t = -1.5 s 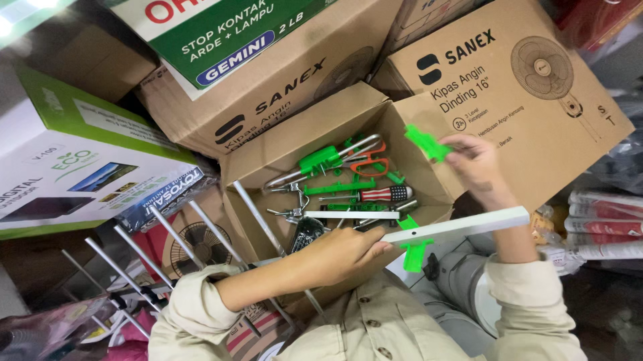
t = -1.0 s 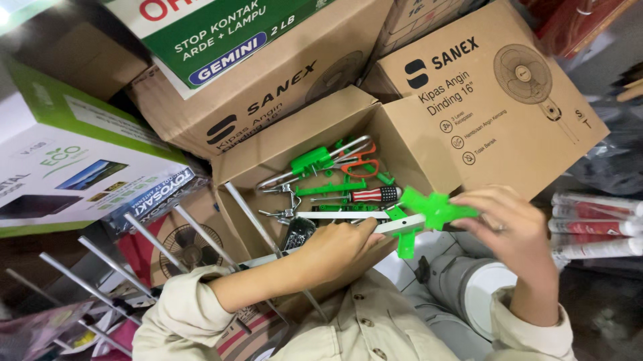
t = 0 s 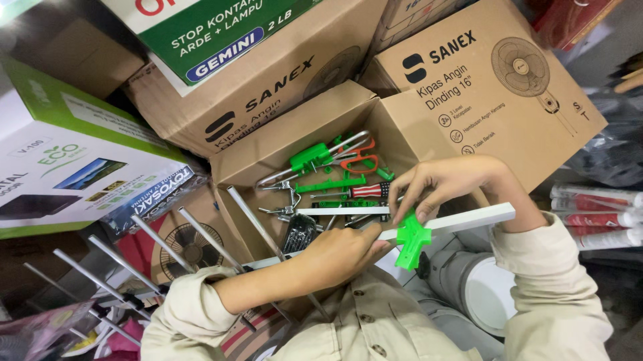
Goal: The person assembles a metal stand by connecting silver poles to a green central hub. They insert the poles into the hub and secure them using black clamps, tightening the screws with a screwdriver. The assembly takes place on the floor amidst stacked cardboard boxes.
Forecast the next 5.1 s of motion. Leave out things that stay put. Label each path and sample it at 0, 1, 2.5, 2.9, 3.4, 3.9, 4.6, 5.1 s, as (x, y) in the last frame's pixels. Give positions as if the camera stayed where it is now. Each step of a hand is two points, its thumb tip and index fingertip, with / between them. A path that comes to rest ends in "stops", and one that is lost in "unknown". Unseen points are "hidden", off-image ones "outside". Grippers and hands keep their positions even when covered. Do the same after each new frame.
silver antenna boom with cross rods: (263, 263) (346, 230) (370, 230) (373, 237) (373, 227) (361, 232) (268, 256) (265, 255)
green plastic hub, top half: (412, 238) (388, 227) (395, 236) (396, 245) (395, 231) (391, 233) (395, 225) (395, 222)
left hand: (385, 247)/(376, 235) (363, 236)/(357, 237) (368, 237)/(362, 241) (371, 245)/(370, 245) (373, 234)/(368, 238) (375, 241)/(371, 207) (380, 244)/(396, 227) (394, 237)/(402, 231)
right hand: (422, 223)/(399, 224) (404, 244)/(388, 216) (407, 239)/(393, 226) (414, 250)/(395, 238) (405, 233)/(404, 218) (410, 235)/(402, 219) (404, 238)/(398, 214) (401, 236)/(396, 211)

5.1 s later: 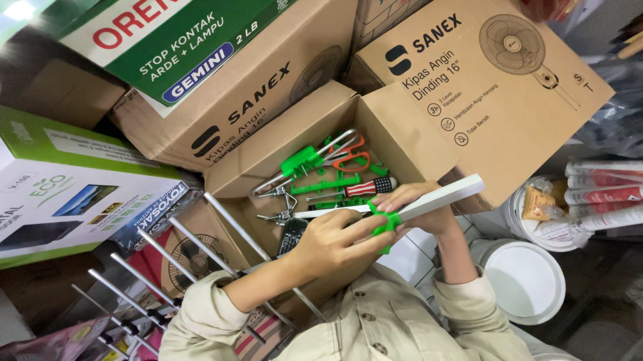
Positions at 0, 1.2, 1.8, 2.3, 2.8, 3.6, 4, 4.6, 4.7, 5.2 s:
silver antenna boom with cross rods: (257, 268) (363, 248) (363, 239) (408, 176) (300, 251) (222, 238) (336, 248) (345, 244) (343, 249) (352, 273)
green plastic hub, top half: (386, 222) (389, 243) (392, 231) (442, 164) (509, 141) outside (575, 164) (572, 184) (563, 185) (568, 193)
left hand: (384, 237)/(390, 232) (377, 271)/(376, 237) (378, 257)/(365, 234) (424, 199)/(402, 172) (495, 174)/(482, 153) outside/(604, 134) (555, 188)/(514, 167) (558, 207)/(532, 188) (550, 214)/(536, 195) (569, 219)/(521, 186)
right hand: (396, 234)/(388, 210) (408, 260)/(409, 246) (454, 227)/(442, 198) (536, 132)/(510, 122) (612, 99)/(577, 109) outside outside outside/(629, 165) outside/(620, 166) outside/(626, 166)

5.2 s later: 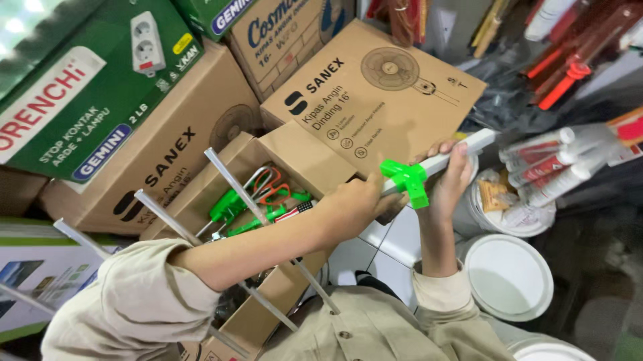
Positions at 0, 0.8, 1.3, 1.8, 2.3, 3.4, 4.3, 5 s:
silver antenna boom with cross rods: (246, 286) (159, 301) (119, 346) (125, 360) (146, 336) (138, 331) (135, 322) (145, 324)
green plastic hub, top half: (408, 179) (280, 196) (246, 229) (231, 236) (226, 237) (225, 238) (224, 237) (230, 240)
left hand: (402, 197)/(375, 183) (268, 229)/(242, 220) (230, 255)/(212, 248) (218, 268)/(200, 249) (218, 254)/(208, 257) (207, 246)/(213, 249) (208, 244)/(211, 249) (212, 246)/(217, 249)
right hand: (468, 144)/(446, 149) (330, 163)/(313, 158) (282, 198)/(280, 191) (266, 199)/(266, 191) (246, 230)/(255, 200) (241, 234)/(246, 221) (254, 221)/(250, 185) (254, 234)/(255, 220)

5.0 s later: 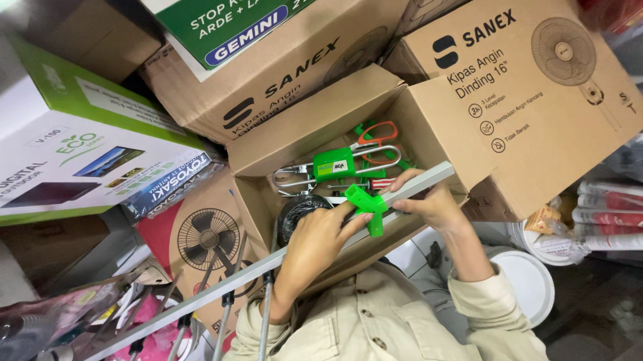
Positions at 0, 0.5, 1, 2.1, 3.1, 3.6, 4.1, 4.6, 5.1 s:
silver antenna boom with cross rods: (263, 265) (250, 265) (240, 259) (235, 259) (210, 255) (223, 250) (230, 252) (232, 252) (237, 251)
green plastic hub, top half: (370, 206) (362, 202) (355, 195) (355, 191) (328, 156) (332, 152) (339, 157) stops
short silver square tube with black clamps: hidden hidden (389, 168) hidden (406, 239) (375, 232) (370, 235) (371, 232) (375, 237)
left hand: (368, 216)/(359, 213) (355, 214)/(347, 213) (348, 206)/(343, 204) (346, 200)/(336, 204) (319, 166)/(314, 170) (326, 166)/(318, 160) (334, 172)/(326, 169) (333, 172)/(325, 170) (358, 197)/(333, 165)
right hand: (393, 205)/(393, 186) (399, 202)/(378, 188) (455, 177)/(447, 171) (372, 188)/(363, 172) (408, 220)/(419, 194) (388, 244)/(391, 218) (382, 244)/(382, 217) (384, 243)/(383, 216) (383, 245)/(378, 225)

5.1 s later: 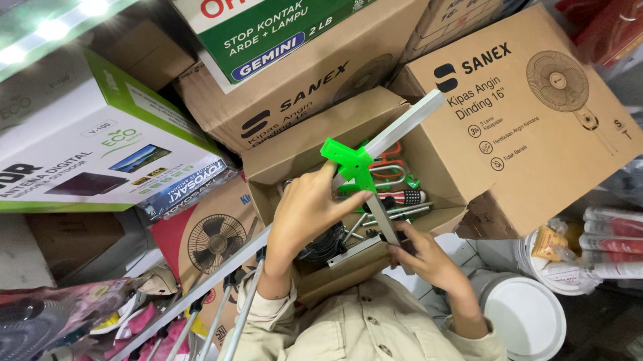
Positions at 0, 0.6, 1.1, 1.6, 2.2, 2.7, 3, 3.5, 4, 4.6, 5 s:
silver antenna boom with cross rods: (257, 242) (261, 245) (259, 236) (258, 224) (259, 224) (260, 225) (259, 229) (263, 229) (266, 230) (271, 231) (272, 232)
green plastic hub, top half: (355, 162) (359, 171) (363, 167) (361, 160) (364, 157) (364, 159) (366, 162) (370, 163) stops
short silver square tube with black clamps: (386, 225) (424, 212) (405, 216) (392, 228) (384, 237) (387, 239) (398, 242) (394, 241) (399, 251) stops
left hand: (369, 195)/(346, 167) (366, 208)/(346, 173) (372, 206)/(346, 174) (372, 198)/(341, 167) (374, 196)/(345, 166) (373, 199)/(346, 168) (374, 201)/(351, 161) (379, 202)/(353, 167) (379, 200)/(351, 166) (371, 189)/(357, 169) (372, 194)/(356, 171)
right hand: (390, 249)/(385, 230) (420, 215)/(412, 205) (395, 222)/(390, 202) (387, 236)/(393, 192) (373, 229)/(380, 191) (375, 230)/(381, 189) (383, 237)/(411, 187) (385, 225)/(385, 206) (387, 223)/(389, 205) stops

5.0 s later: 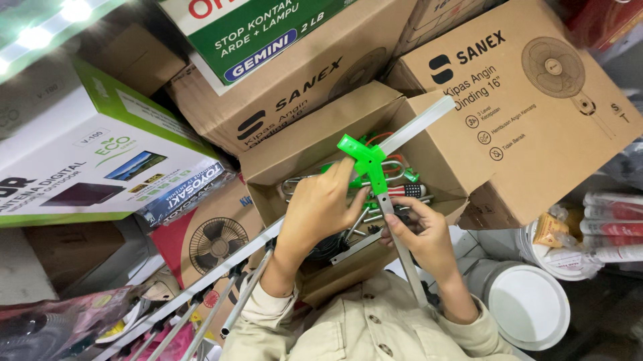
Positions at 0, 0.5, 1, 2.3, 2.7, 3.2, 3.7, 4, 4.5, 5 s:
short silver square tube with black clamps: (402, 249) (400, 243) (400, 233) (402, 249) (396, 240) (401, 232) (399, 234) (405, 245) (409, 246) (409, 250)
left hand: (368, 191)/(352, 168) (381, 193)/(356, 162) (379, 194)/(350, 165) (379, 196)/(350, 165) (376, 195)/(350, 161) (375, 196)/(350, 163) (369, 191)/(354, 166) (373, 192)/(357, 168) (369, 182)/(357, 170) (369, 174)/(355, 170)
right hand: (390, 217)/(388, 203) (387, 211)/(386, 197) (385, 207)/(390, 185) (382, 210)/(388, 180) (378, 217)/(389, 176) (381, 213)/(386, 178) (379, 204)/(386, 173) (383, 206)/(384, 181) stops

